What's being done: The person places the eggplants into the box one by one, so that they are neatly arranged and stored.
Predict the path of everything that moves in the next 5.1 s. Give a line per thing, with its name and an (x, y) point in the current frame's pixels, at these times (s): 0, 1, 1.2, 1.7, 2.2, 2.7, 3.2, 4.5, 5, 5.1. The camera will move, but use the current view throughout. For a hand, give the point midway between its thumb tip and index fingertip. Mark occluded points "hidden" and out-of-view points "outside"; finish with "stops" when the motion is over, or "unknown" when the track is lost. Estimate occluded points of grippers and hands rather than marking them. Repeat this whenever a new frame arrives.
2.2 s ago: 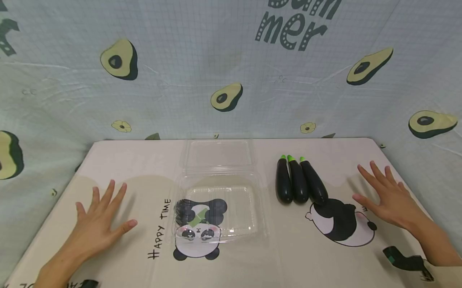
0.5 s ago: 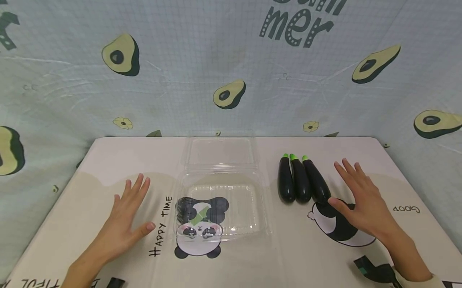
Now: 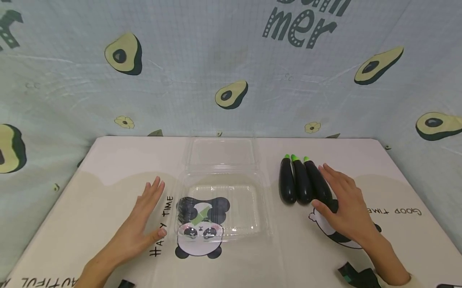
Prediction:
dark eggplant with green stem: (287, 181) (287, 181) (287, 181) (286, 179) (286, 180) (283, 179) (281, 179) (284, 173) (283, 166) (282, 165)
left hand: (165, 205) (177, 212) stops
right hand: (312, 186) (289, 190) (287, 191) (285, 192) (280, 194) (276, 193) (277, 190) (283, 185) (286, 180) (285, 179)

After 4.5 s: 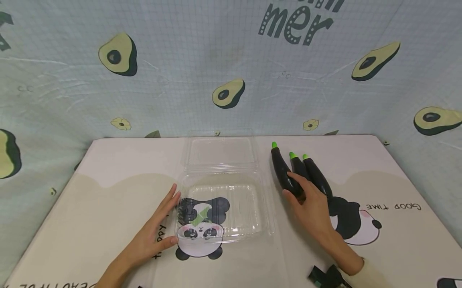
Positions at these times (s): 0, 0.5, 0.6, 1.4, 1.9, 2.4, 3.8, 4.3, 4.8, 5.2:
dark eggplant with green stem: (284, 171) (282, 164) (282, 163) (260, 163) (241, 174) (227, 185) (221, 193) stops
right hand: (283, 183) (286, 178) (285, 177) (268, 177) (253, 184) (240, 193) (231, 198) (232, 192) stops

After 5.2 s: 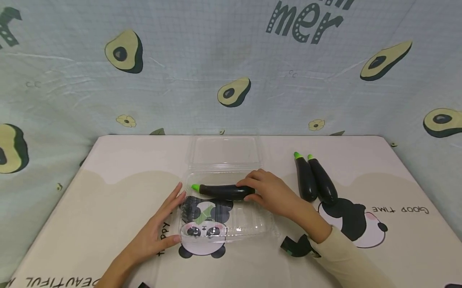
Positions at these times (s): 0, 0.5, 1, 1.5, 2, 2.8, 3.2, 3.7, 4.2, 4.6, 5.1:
right hand: (238, 193) (239, 192) (239, 190) (240, 190) (239, 189) (248, 183) (255, 181) (270, 177) (285, 176) (293, 177) (305, 179)

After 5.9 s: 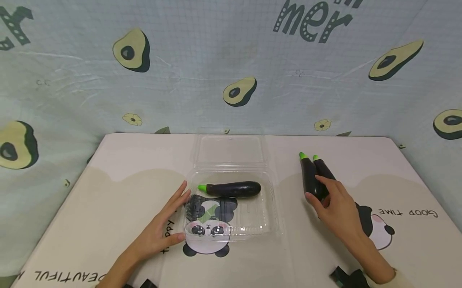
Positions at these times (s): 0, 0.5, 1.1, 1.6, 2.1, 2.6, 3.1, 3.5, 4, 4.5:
dark eggplant with green stem: (310, 177) (309, 177) (307, 176) (305, 176) (306, 174) (311, 168) (306, 160) (299, 155) (288, 154) (272, 155)
right hand: (308, 187) (308, 188) (304, 185) (301, 183) (303, 181) (308, 175) (305, 168) (301, 164) (290, 164) (277, 166)

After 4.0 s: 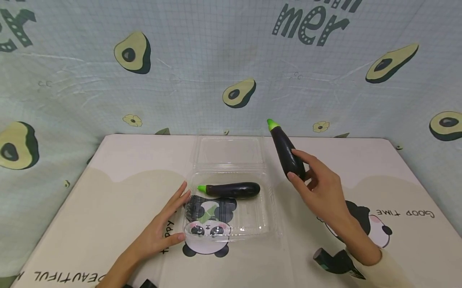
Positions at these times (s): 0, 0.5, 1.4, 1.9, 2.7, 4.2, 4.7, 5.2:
dark eggplant with green stem: (286, 151) (271, 150) (240, 174) (234, 192) (231, 203) (228, 203) stops
right hand: (288, 164) (276, 166) (250, 188) (244, 200) (240, 209) (237, 209) (239, 207) (239, 204)

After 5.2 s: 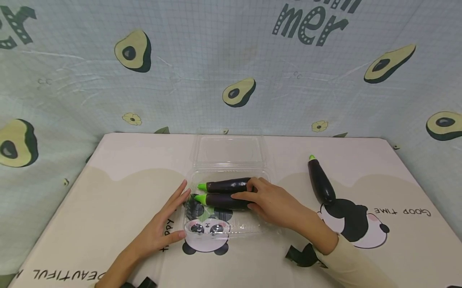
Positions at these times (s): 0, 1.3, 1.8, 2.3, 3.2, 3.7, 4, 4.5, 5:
right hand: (239, 202) (262, 183) (290, 178) (309, 181) (321, 181) (320, 183) stops

